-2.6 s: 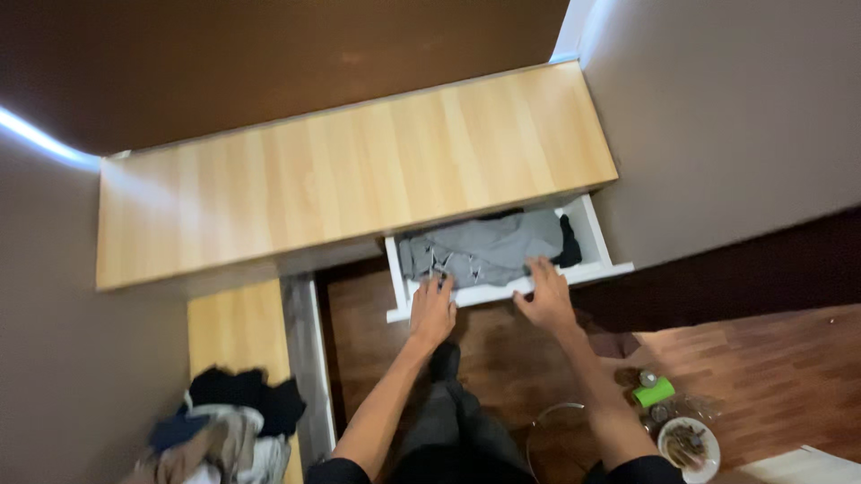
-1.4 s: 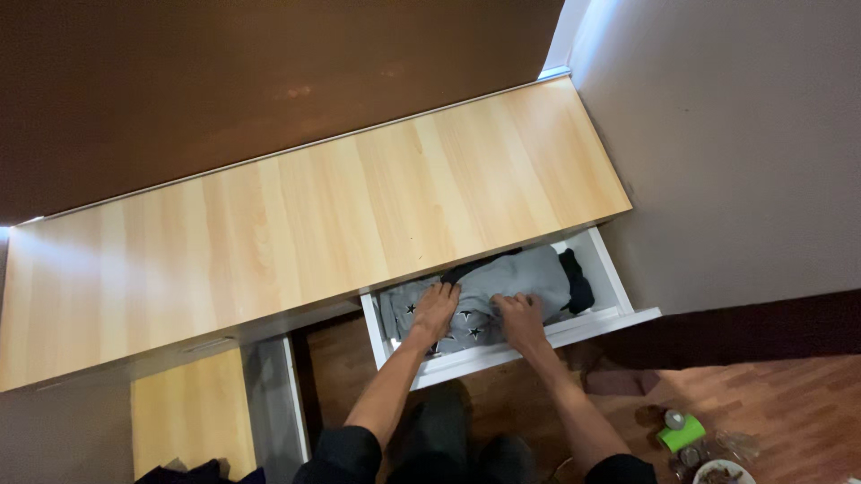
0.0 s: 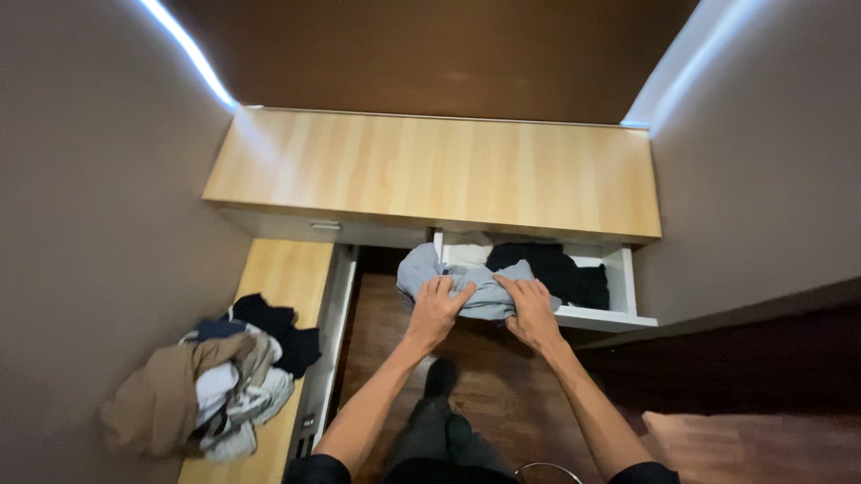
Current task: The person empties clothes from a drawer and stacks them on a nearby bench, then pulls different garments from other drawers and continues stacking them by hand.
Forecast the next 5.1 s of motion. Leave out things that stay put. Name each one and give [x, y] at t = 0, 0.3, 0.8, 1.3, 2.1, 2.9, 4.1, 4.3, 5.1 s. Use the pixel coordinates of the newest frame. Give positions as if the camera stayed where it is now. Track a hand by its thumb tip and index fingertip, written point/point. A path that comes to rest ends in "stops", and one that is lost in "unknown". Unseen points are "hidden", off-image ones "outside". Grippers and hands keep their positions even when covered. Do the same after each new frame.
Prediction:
gray star-print garment: [471, 286] [429, 302] [303, 338] [168, 373] [121, 391] [159, 380] [160, 382] [168, 379] [180, 374]
left hand: [454, 300]/[473, 285] [403, 321]/[418, 295] [282, 363]/[288, 334] [158, 408]/[149, 375] [109, 418]/[98, 388] [155, 410]/[137, 372] [176, 421]/[126, 385] [184, 414]/[129, 380] [182, 403]/[148, 370]
right hand: [514, 316]/[498, 278] [476, 320]/[452, 284] [364, 334]/[325, 308] [238, 360]/[182, 340] [155, 357]/[106, 358] [183, 386]/[152, 350] [200, 394]/[170, 350] [204, 385]/[184, 342] [206, 385]/[196, 334]

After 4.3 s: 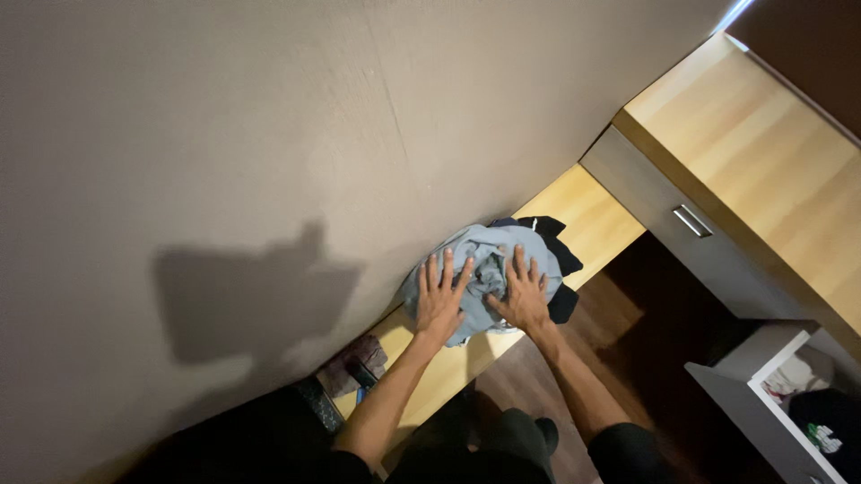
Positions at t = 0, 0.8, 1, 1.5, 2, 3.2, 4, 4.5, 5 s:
left hand: [464, 314]/[470, 258] [465, 301]/[478, 257] [467, 312]/[474, 260] [462, 312]/[457, 262] [463, 304]/[466, 254] [503, 320]/[500, 274] [672, 471]/[702, 426] outside outside
right hand: [487, 301]/[506, 255] [488, 302]/[515, 255] [485, 306]/[510, 250] [472, 297]/[486, 238] [477, 295]/[492, 238] [515, 326]/[550, 272] outside/[774, 476] outside outside

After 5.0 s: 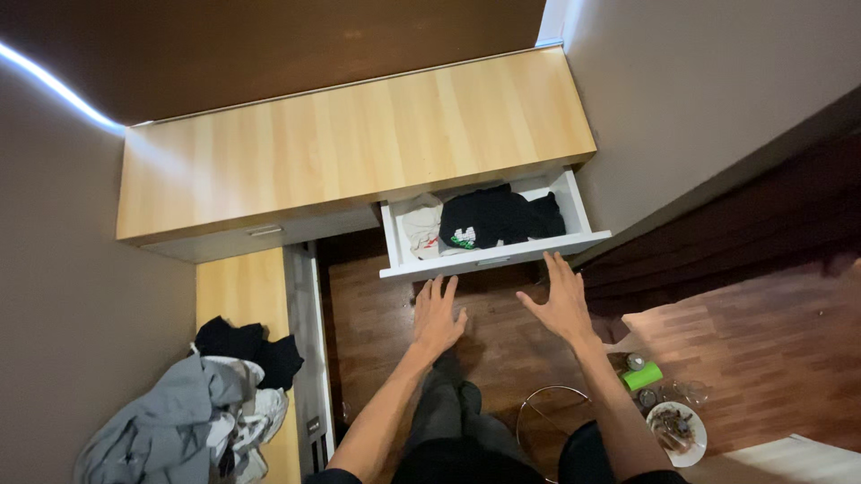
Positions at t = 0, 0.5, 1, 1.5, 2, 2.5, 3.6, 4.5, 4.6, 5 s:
black garment with green print: [498, 218] [498, 218] [499, 211] [496, 218] [498, 214] [487, 177] [323, 284] [166, 446] [151, 444] [101, 440]
left hand: [463, 312]/[452, 277] [474, 254]/[466, 223] [486, 237]/[472, 204] [486, 245]/[476, 202] [470, 225]/[474, 198] [469, 205]/[461, 163] [291, 358]/[249, 326] outside outside outside
right hand: [520, 296]/[549, 252] [508, 246]/[527, 206] [506, 229]/[507, 189] [507, 238]/[492, 195] [521, 220]/[503, 199] [531, 185]/[508, 154] [361, 271]/[320, 250] [200, 414]/[117, 429] [184, 410]/[100, 427] [105, 409]/[24, 430]

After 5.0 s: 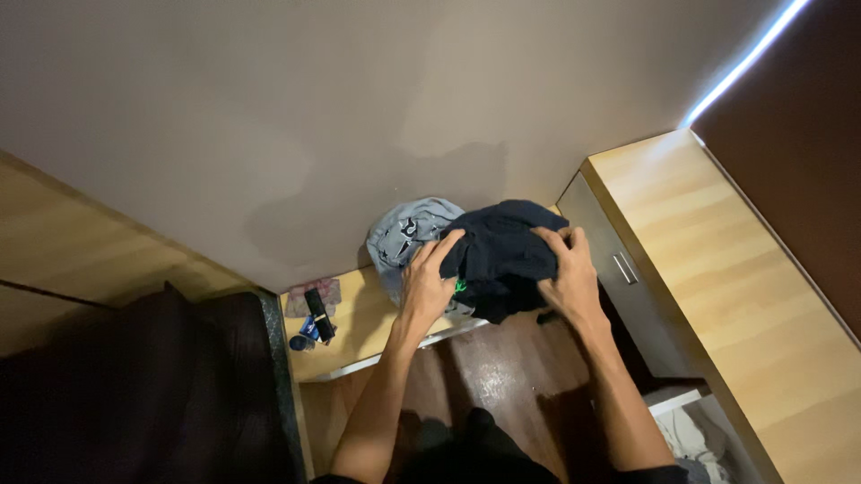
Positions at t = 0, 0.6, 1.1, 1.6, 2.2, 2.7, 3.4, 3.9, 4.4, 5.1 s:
black garment with green print: [503, 257] [467, 226] [472, 222] [476, 241] [434, 227] stops
white garment with gray print: [689, 446] [689, 446] [689, 446] [689, 446] [689, 446] [689, 446] [689, 446] [689, 446] [689, 446] outside
left hand: [452, 278]/[460, 230] [407, 217]/[412, 174] [427, 221]/[431, 186] [450, 241]/[451, 211] [458, 238]/[460, 211] [523, 321]/[536, 293] outside outside outside outside
right hand: [547, 271]/[536, 229] [493, 221]/[483, 177] [484, 223]/[483, 185] [474, 256]/[492, 212] [484, 264]/[508, 221] [550, 366]/[597, 340] outside outside outside outside

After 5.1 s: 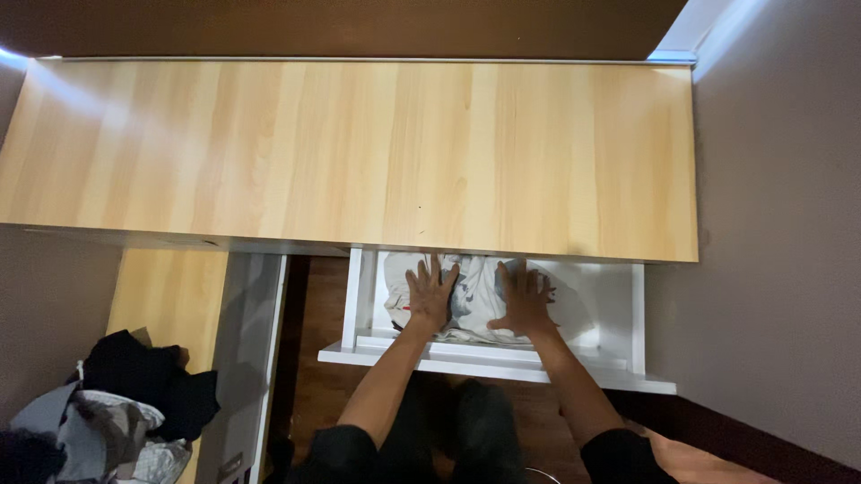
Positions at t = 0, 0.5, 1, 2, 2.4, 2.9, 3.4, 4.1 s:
white garment with gray print: [474, 297] [463, 286] [466, 289] [395, 427] outside outside outside outside
left hand: [441, 307]/[454, 263] [444, 301]/[452, 261] [440, 310]/[444, 294] [401, 399]/[389, 312] [330, 430]/[338, 378] outside outside outside
right hand: [490, 329]/[501, 264] [490, 313]/[487, 272] [487, 308]/[484, 281] [452, 412]/[422, 391] outside/[377, 462] outside outside outside

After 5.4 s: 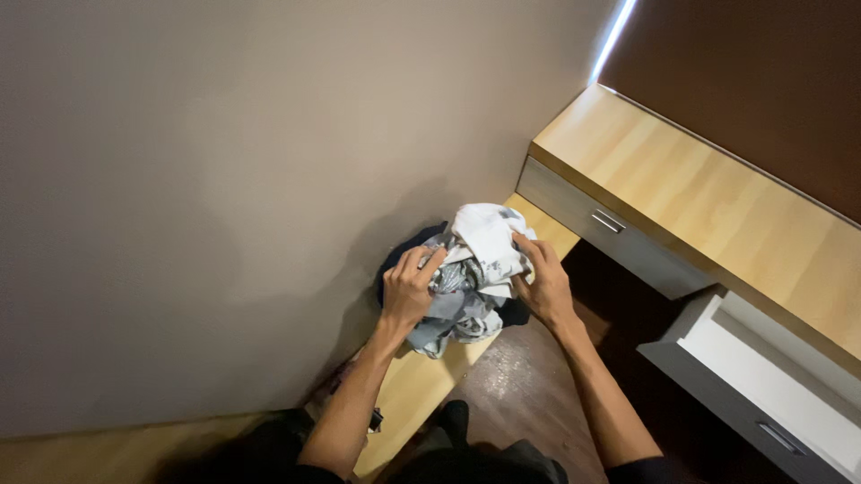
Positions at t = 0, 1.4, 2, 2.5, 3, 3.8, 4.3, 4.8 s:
white garment with gray print: [478, 253] [433, 259] [431, 256] [420, 268] stops
left hand: [427, 269]/[440, 251] [433, 288]/[435, 250] [433, 290]/[426, 247] [467, 292]/[459, 252] [536, 344]/[542, 304] [653, 447]/[666, 409] [671, 442]/[683, 405] [642, 386]/[656, 353]
right hand: [516, 277]/[518, 236] [436, 269]/[438, 237] [444, 264]/[450, 228] [480, 287]/[501, 249] [588, 375]/[631, 354] outside outside [695, 432]/[748, 430]

